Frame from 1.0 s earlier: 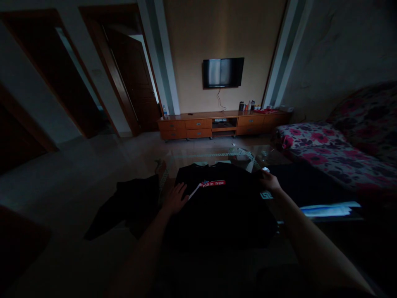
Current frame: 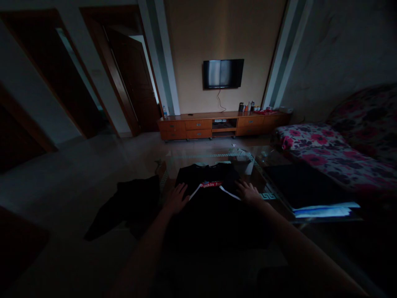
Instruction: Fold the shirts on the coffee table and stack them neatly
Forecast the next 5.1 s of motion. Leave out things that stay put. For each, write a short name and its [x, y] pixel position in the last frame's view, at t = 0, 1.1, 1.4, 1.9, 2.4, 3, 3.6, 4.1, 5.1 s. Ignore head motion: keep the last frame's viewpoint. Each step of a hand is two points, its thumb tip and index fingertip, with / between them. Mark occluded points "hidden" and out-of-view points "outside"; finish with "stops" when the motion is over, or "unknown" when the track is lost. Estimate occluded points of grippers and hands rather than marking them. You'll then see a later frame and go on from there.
black T-shirt with red logo and white trim: [215, 207] [215, 208] [216, 208] [214, 209] [214, 206] [215, 204] [215, 205] [214, 201] [212, 191]
left hand: [189, 196]/[188, 186] [189, 197]/[188, 186] [190, 197]/[188, 186] [190, 190]/[189, 186] [189, 184]/[187, 176] [191, 181]/[186, 172] [188, 190]/[188, 184] [189, 194]/[186, 184] [190, 176]/[189, 173]
right hand: [238, 188]/[235, 181] [231, 169]/[229, 170] [227, 167]/[227, 165] [232, 173]/[232, 166] [230, 178]/[233, 171] [226, 180]/[226, 173] [235, 188]/[235, 181] [237, 189]/[240, 180] [234, 169]/[236, 165]

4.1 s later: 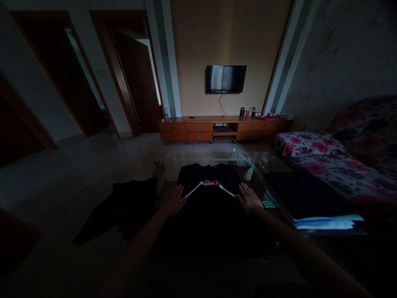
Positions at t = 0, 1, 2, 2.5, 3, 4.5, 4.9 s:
black T-shirt with red logo and white trim: [212, 207] [211, 196] [213, 203] [213, 204] [213, 205] [218, 227] [216, 226]
left hand: [186, 198]/[184, 188] [188, 179]/[188, 176] [160, 226]/[159, 224] [164, 203]/[164, 207] [160, 224]/[161, 198] [97, 231]/[110, 236] [117, 225]/[121, 226]
right hand: [236, 195]/[240, 186] [234, 174]/[236, 170] [267, 222]/[267, 216] [263, 208]/[260, 205] unknown

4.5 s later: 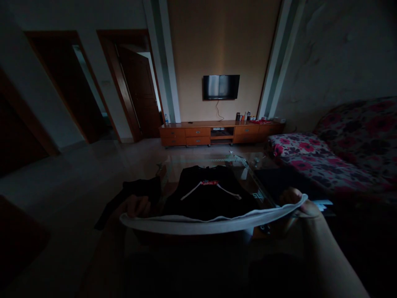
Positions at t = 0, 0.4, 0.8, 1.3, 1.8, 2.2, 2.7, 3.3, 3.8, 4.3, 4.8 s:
black T-shirt with red logo and white trim: [211, 204] [210, 208] [210, 205] [211, 203] [211, 203] [209, 194] [210, 192] stops
left hand: [124, 206]/[130, 214] [136, 204]/[138, 208] [171, 190]/[169, 187] [168, 194]/[172, 190] [184, 201]/[186, 196] [186, 197]/[185, 189] [202, 202]/[202, 194] [193, 205]/[191, 198] [199, 213]/[201, 212] [197, 208]/[199, 208] [198, 209]/[200, 208]

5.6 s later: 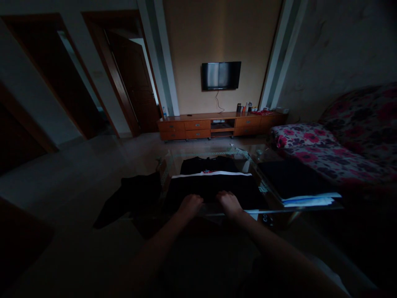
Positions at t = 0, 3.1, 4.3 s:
left hand: [201, 205]/[200, 207] [184, 215]/[186, 211] [208, 199]/[206, 188]
right hand: [220, 201]/[217, 202] [250, 203]/[243, 203] [208, 196]/[210, 187]

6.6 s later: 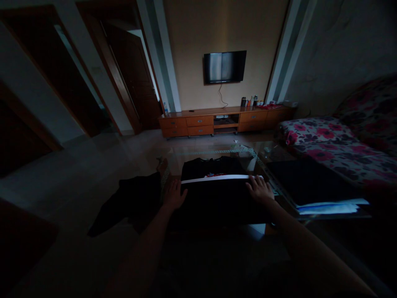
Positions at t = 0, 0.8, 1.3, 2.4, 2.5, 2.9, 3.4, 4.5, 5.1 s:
left hand: [186, 190]/[181, 182] [189, 163]/[187, 159] [189, 159]/[190, 157] [192, 208]/[202, 202] [193, 211]/[201, 204] [206, 192]/[208, 185] [211, 194]/[210, 181] [192, 186]/[186, 176] [193, 184]/[190, 175]
right hand: [248, 184]/[251, 177] [238, 161]/[236, 155] [235, 154]/[235, 153] [253, 200]/[247, 196] [254, 201]/[249, 199] [231, 186]/[228, 182] [216, 188]/[217, 178] [236, 183]/[241, 174] [237, 181]/[242, 173]

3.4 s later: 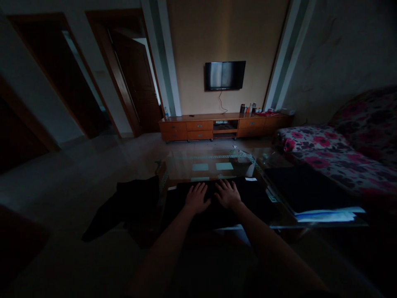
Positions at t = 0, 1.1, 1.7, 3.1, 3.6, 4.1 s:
left hand: [209, 199]/[208, 186] [191, 191]/[185, 181] [192, 188]/[189, 179] [199, 195]/[197, 184] [184, 195]/[177, 188] unknown
right hand: [215, 193]/[215, 183] [235, 188]/[239, 179] [236, 186]/[241, 179] [222, 194]/[221, 184] [241, 194]/[246, 186] [223, 202]/[227, 193]

